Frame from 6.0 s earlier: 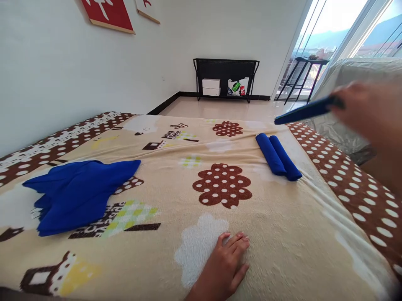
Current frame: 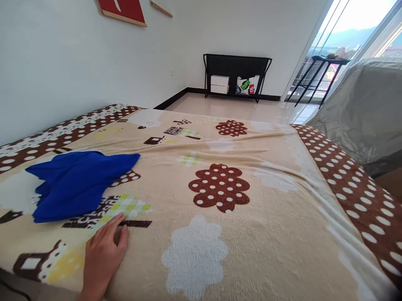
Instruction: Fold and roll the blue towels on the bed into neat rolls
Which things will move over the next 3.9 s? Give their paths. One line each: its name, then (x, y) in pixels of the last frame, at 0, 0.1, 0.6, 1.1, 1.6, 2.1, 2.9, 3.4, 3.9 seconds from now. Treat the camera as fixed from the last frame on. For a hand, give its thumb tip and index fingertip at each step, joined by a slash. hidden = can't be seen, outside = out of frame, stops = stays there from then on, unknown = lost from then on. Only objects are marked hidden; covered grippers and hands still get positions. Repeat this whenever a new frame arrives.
blue towel with green trim: hidden hidden (215, 254) (155, 191) (109, 144) stops
blue towel with white tag: (80, 180) (80, 180) (80, 180) (80, 180) (78, 175) outside (226, 230) (254, 260) (272, 260)
left hand: (126, 227)/(127, 217) (145, 232)/(146, 223) (203, 260)/(235, 268) unknown

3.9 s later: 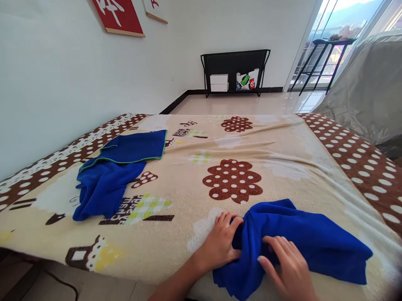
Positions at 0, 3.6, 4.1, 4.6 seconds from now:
blue towel with white tag: (292, 241) hidden hidden (253, 237)

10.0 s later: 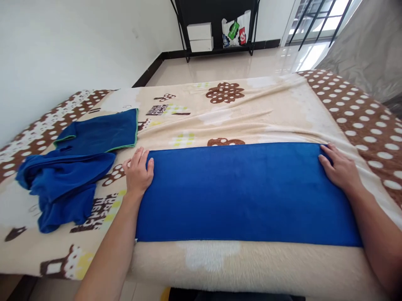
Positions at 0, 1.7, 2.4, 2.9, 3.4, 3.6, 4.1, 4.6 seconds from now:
left hand: (154, 161)/(151, 151) (133, 246)/(128, 250) (121, 255)/(120, 262) (221, 172)/(221, 156) (207, 160)/(202, 149) (168, 159)/(161, 151) (174, 183)/(170, 167) (157, 238)/(148, 216)

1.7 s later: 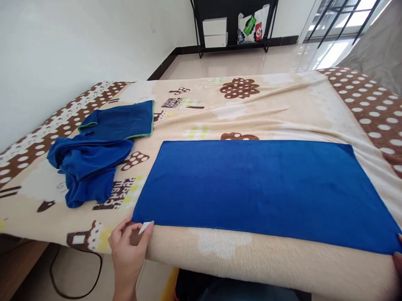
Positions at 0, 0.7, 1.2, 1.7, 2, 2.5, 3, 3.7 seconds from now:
left hand: (149, 225)/(144, 228) (138, 231)/(137, 238) (236, 163)/(236, 148) (220, 152)/(216, 141) (182, 149)/(175, 141) (188, 171)/(185, 156) (173, 219)/(165, 198) (173, 222)/(170, 200)

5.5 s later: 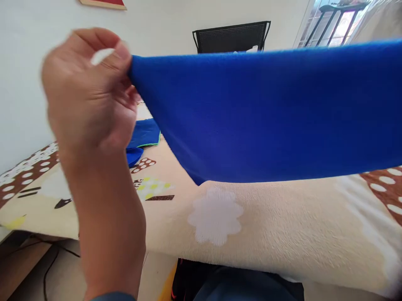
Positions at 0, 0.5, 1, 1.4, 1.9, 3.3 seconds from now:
blue towel with white tag: hidden (239, 142) (233, 163) (234, 181) (234, 184) (235, 191)

